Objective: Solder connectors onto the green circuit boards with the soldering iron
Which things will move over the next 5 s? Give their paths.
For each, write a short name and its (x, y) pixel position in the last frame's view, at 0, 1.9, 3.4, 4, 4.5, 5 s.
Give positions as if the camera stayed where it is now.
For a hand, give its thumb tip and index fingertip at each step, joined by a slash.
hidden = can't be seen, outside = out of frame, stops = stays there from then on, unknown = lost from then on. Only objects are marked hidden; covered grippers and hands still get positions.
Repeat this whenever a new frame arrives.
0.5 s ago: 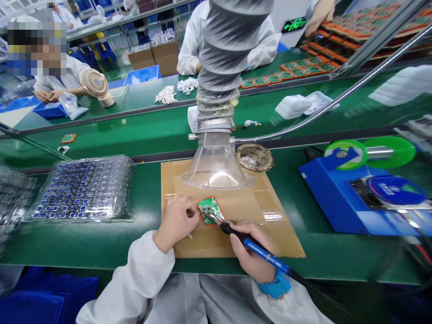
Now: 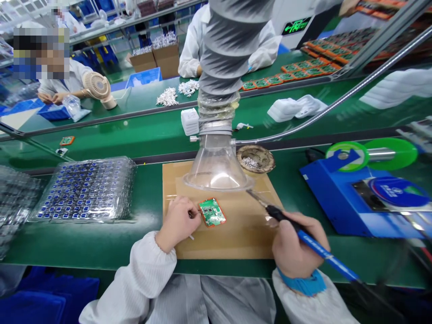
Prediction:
blue and black soldering iron: (300, 234) (305, 217) (229, 232) (238, 233) (248, 232) (242, 233)
green circuit board with orange rim: (213, 212) (80, 147) stops
green circuit board with orange rim: hidden (187, 150) (207, 213) (213, 214) (216, 213) (216, 210)
small blue connector component: hidden hidden hidden (197, 245) (211, 226) (212, 221)
left hand: (196, 214)/(195, 221) (180, 156)/(182, 154) (78, 212)/(80, 215) (197, 232)/(191, 233) (214, 230)/(214, 234) (212, 224)/(213, 230)
right hand: (281, 219)/(281, 217) (284, 205)/(289, 199) (214, 225)/(214, 209) (222, 220)/(224, 206) (218, 224)/(222, 211) (219, 220)/(223, 212)

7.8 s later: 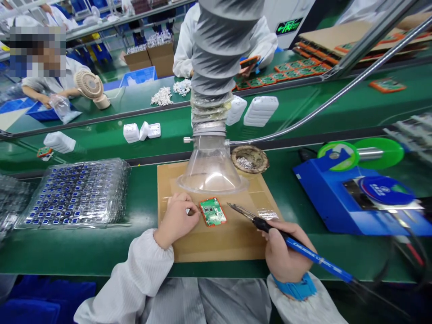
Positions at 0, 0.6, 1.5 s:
blue and black soldering iron: (294, 243) (293, 212) (273, 188)
green circuit board with orange rim: (213, 212) (183, 210) (133, 139)
left hand: (197, 212)/(197, 218) (172, 201)/(168, 205) (164, 197)/(168, 196)
right hand: (268, 227)/(266, 226) (279, 201)/(280, 184) (277, 176)/(257, 173)

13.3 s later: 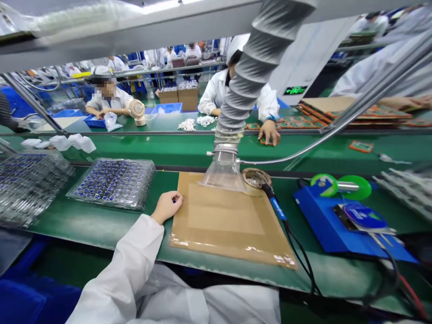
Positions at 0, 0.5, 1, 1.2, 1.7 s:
blue and black soldering iron: (275, 205) (275, 205) (275, 205) (275, 205) (291, 212)

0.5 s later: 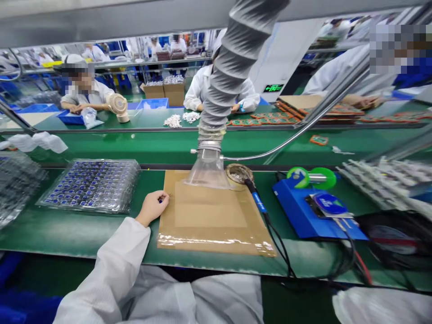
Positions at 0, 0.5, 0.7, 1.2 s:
blue and black soldering iron: (257, 199) (257, 199) (257, 199) (271, 204)

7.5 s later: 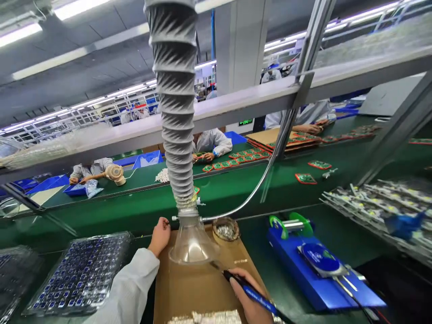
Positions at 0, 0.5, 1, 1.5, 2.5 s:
blue and black soldering iron: (251, 292) (253, 293) (255, 295) (254, 301) (219, 323)
green circuit board with orange rim: (196, 192) (184, 204) (171, 218) (184, 286) (197, 293)

